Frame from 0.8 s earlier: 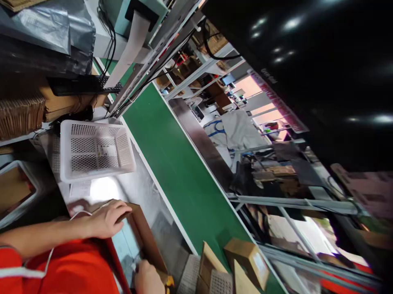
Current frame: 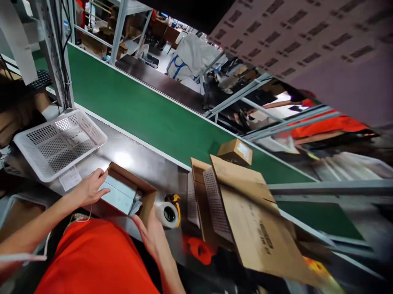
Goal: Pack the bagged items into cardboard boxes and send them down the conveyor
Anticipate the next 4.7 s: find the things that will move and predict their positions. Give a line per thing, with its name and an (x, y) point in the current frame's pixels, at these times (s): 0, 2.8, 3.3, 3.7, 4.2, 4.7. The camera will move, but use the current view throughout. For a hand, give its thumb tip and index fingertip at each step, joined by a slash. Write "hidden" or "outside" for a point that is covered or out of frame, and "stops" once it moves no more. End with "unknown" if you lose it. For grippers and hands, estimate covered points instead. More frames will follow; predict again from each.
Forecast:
small brown cardboard box: (124, 196) hidden hidden (122, 187) (127, 196) (132, 199)
left hand: (107, 188)/(109, 175) (123, 179)/(126, 167) unknown

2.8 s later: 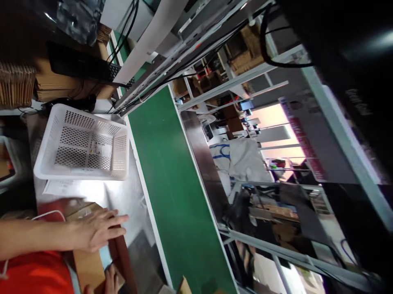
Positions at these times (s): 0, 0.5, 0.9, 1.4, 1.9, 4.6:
small brown cardboard box: hidden hidden (98, 243) (95, 274) (98, 289) (94, 259)
white perforated plastic basket: (85, 145) (85, 145) (85, 145) (85, 145) (85, 145) (90, 129)

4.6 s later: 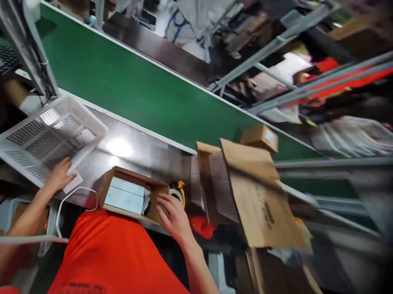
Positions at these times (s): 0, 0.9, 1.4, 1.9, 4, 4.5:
small brown cardboard box: (132, 197) (140, 202) (134, 197) (136, 199) (140, 200) (136, 206)
tape roll with yellow dispenser: (177, 196) (177, 196) (177, 196) (177, 196) (186, 204) (155, 200)
white perforated plastic basket: (52, 140) (57, 153) stops
left hand: (75, 173)/(73, 166) (118, 185)/(112, 165) (114, 183)/(111, 165) (114, 183)/(113, 165) (124, 193)/(129, 188) (134, 188)/(137, 194)
right hand: (160, 208)/(157, 202) (179, 214)/(172, 214) unknown

